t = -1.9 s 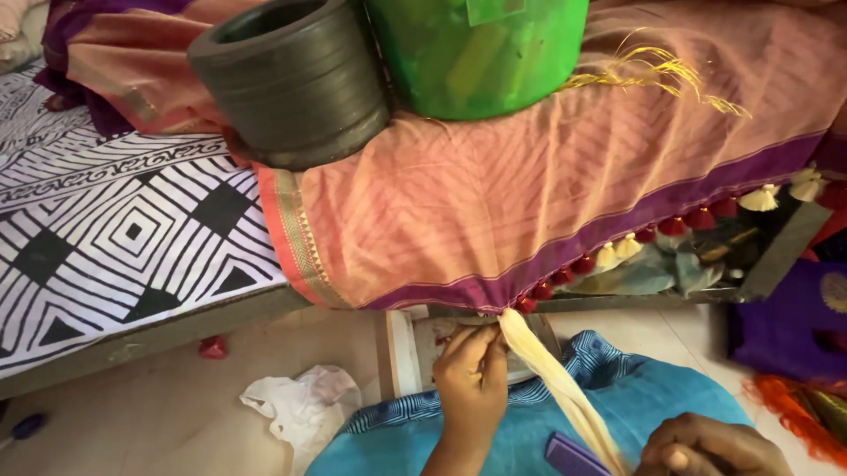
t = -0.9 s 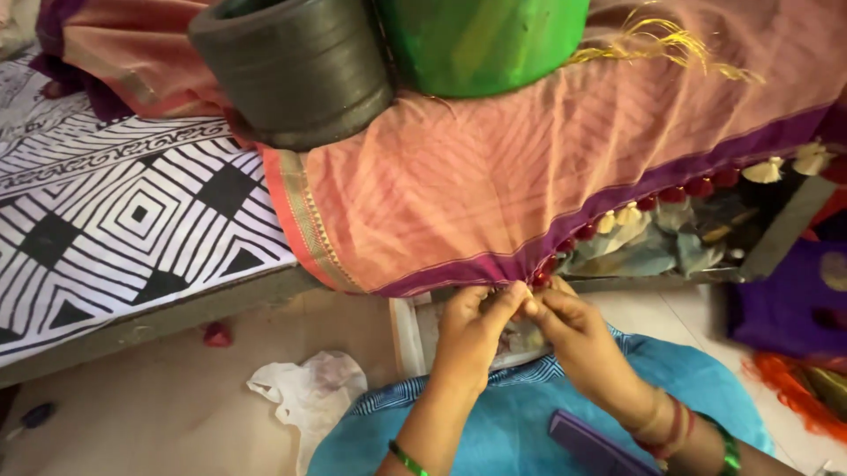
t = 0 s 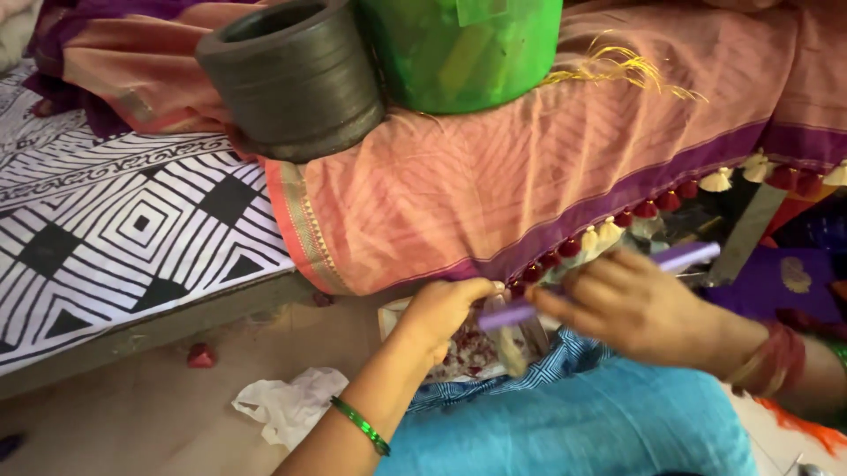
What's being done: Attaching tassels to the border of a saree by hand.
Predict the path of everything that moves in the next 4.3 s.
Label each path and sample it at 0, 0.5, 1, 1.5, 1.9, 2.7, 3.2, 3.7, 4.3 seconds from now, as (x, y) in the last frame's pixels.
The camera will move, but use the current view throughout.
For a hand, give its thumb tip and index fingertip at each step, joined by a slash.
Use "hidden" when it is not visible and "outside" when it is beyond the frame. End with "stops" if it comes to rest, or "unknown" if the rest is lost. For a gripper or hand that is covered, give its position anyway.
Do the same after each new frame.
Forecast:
cream thread tassel: (510, 337) (494, 317) (497, 323) (495, 320) (490, 292) (494, 311) (495, 313) (506, 303) (506, 303)
purple comb: (602, 286) (593, 311) (575, 308) (580, 292) (579, 278) (580, 349) (571, 444) stops
left hand: (494, 284)/(507, 296) (493, 289)/(504, 300) (494, 289)/(501, 297) (490, 284)/(496, 292) (488, 286)/(494, 292) (487, 283)/(497, 292) (499, 321)/(515, 326) (503, 298)/(512, 308) (500, 306)/(500, 304)
right hand: (585, 318)/(536, 299) (571, 324)/(531, 323) (563, 333)/(521, 326) (559, 314)/(514, 311) (556, 314)/(512, 301) (567, 383)/(521, 370) (520, 296)/(510, 302) (515, 318)/(512, 313) (511, 304)/(496, 318)

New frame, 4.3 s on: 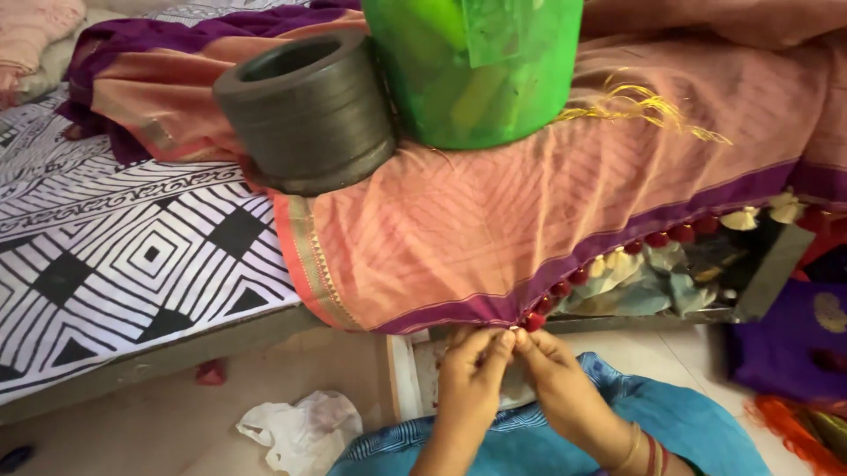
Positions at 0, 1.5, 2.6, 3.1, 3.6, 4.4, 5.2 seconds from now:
cream thread tassel: (515, 332) hidden (507, 360) (524, 337) (519, 344) (526, 367) (518, 359)
bunch of gold threads: (643, 106) (624, 108) (616, 155) stops
single gold thread: hidden hidden hidden (529, 366) (527, 364) (520, 336) (499, 329)
left hand: (508, 336)/(508, 334) (511, 323)/(518, 321) (490, 320)/(499, 319) (509, 328)/(520, 328) (503, 323)/(515, 325) (522, 349)/(522, 353) (505, 336)/(500, 336)
right hand: (520, 333)/(504, 346) (628, 76)/(611, 62) (743, 322)/(719, 325) (546, 395)/(514, 347) (558, 411)/(538, 358) (540, 321)/(523, 311) (498, 322)/(489, 306)

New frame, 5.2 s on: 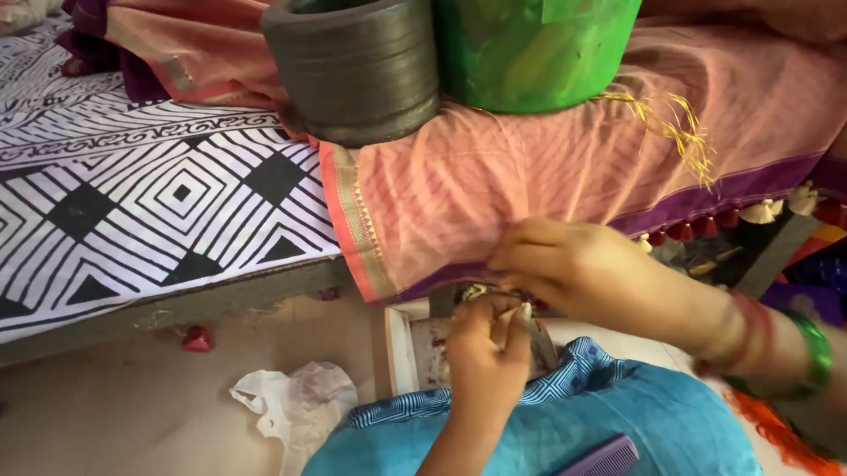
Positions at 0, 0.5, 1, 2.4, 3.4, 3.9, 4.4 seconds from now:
cream thread tassel: (535, 333) (520, 338) (534, 333) (519, 317) (530, 336) (529, 347) (532, 343)
single gold thread: (521, 301) (527, 320) hidden (520, 307) (529, 306) stops
left hand: (523, 310)/(518, 310) (511, 317)/(511, 311) (520, 315)/(517, 301) (513, 314)/(506, 310) (530, 312)/(524, 317) stops
right hand: (525, 293)/(518, 277) (572, 335)/(547, 326) (528, 304)/(512, 297) (533, 305)/(526, 306) (541, 308)/(534, 309) (540, 309)/(535, 316) (537, 309)/(535, 317)

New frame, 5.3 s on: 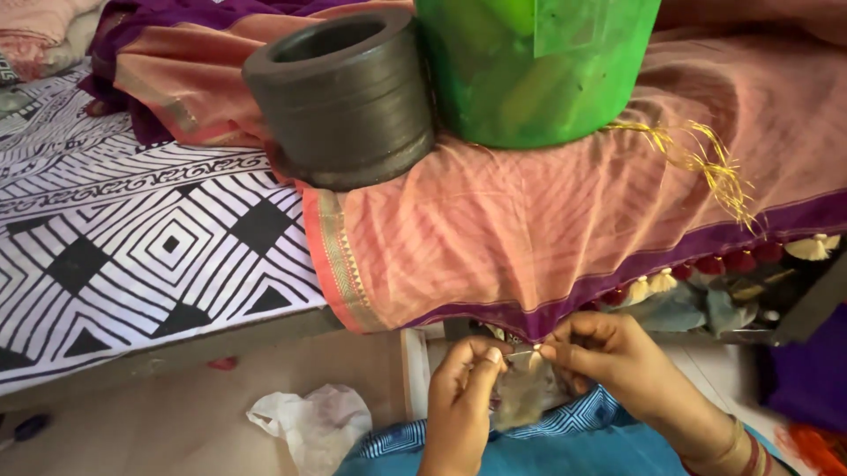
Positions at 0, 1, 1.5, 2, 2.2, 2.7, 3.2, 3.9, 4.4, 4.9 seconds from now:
cream thread tassel: (528, 386) (526, 378) (552, 398) (530, 380) (537, 401) (529, 387) (527, 376) (521, 385) (535, 382) (535, 378)
single gold thread: (520, 353) (516, 351) (533, 388) (520, 358) (532, 369) (524, 350) (507, 348) (504, 377) (526, 354) (531, 346)
left hand: (495, 354)/(506, 356) (495, 343)/(505, 357) (528, 438)/(566, 469) (485, 357)/(497, 365) (508, 350)/(522, 370) (516, 351)/(525, 365) (485, 348)/(492, 348) (462, 416)/(468, 416) (510, 364)/(511, 353) (524, 356)/(523, 357)
right hand: (549, 351)/(549, 362) (548, 353)/(541, 356) (545, 350)/(542, 356) (546, 355)/(542, 358) (547, 353)/(538, 355) (543, 353)/(535, 354) (538, 353)/(532, 355) (540, 350)/(535, 352) (552, 351)/(545, 352) (548, 351)/(542, 346)

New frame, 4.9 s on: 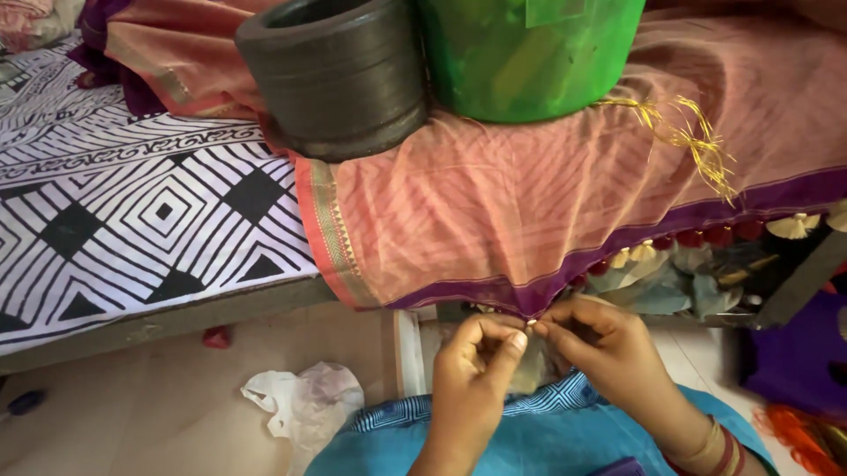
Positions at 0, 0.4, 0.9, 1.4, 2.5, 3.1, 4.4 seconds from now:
cream thread tassel: (531, 360) (541, 365) (540, 357) (544, 351) (538, 366) (537, 342) (545, 356)
single gold thread: (528, 328) (537, 332) (544, 336) (554, 343) (540, 339) (541, 339) (554, 335)
left hand: (520, 337)/(520, 337) (536, 342)/(532, 340) (537, 365)/(534, 361) (554, 356)/(551, 348) (537, 346)/(535, 345) (553, 364)/(549, 352) (543, 337)/(541, 340)
right hand: (545, 333)/(539, 328) (552, 328)/(551, 317) (569, 342)/(564, 322) (591, 372)/(566, 346) (555, 351)/(547, 330) (557, 345)/(553, 343) (573, 347)/(560, 325)

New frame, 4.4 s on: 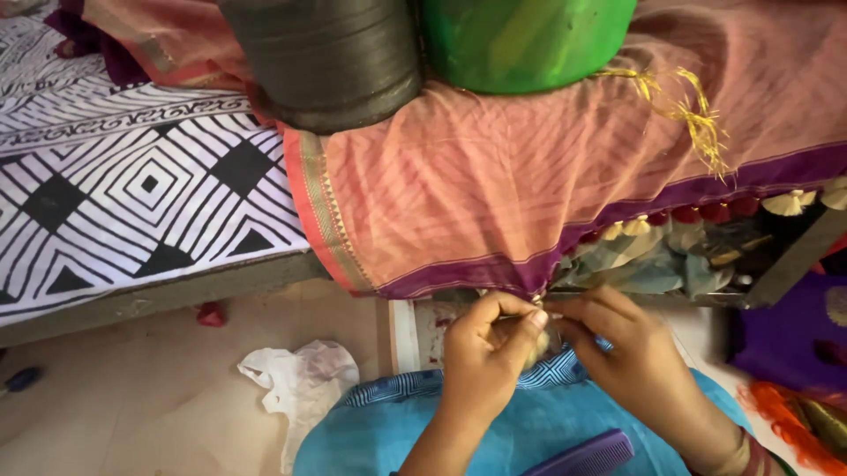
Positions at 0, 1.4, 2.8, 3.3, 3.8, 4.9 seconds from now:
cream thread tassel: (540, 337) (535, 362) (539, 345) (515, 334) (521, 328) (517, 334)
single gold thread: (549, 316) (550, 313) (548, 329) (508, 299) (517, 305) (517, 308)
left hand: (538, 318)/(536, 321) (541, 318)/(536, 316) (524, 331)/(525, 330) (493, 311)/(497, 306) (514, 316)/(515, 320) (491, 308)/(493, 312)
right hand: (569, 328)/(556, 305) (568, 319)/(559, 310) (564, 415)/(556, 404) unknown

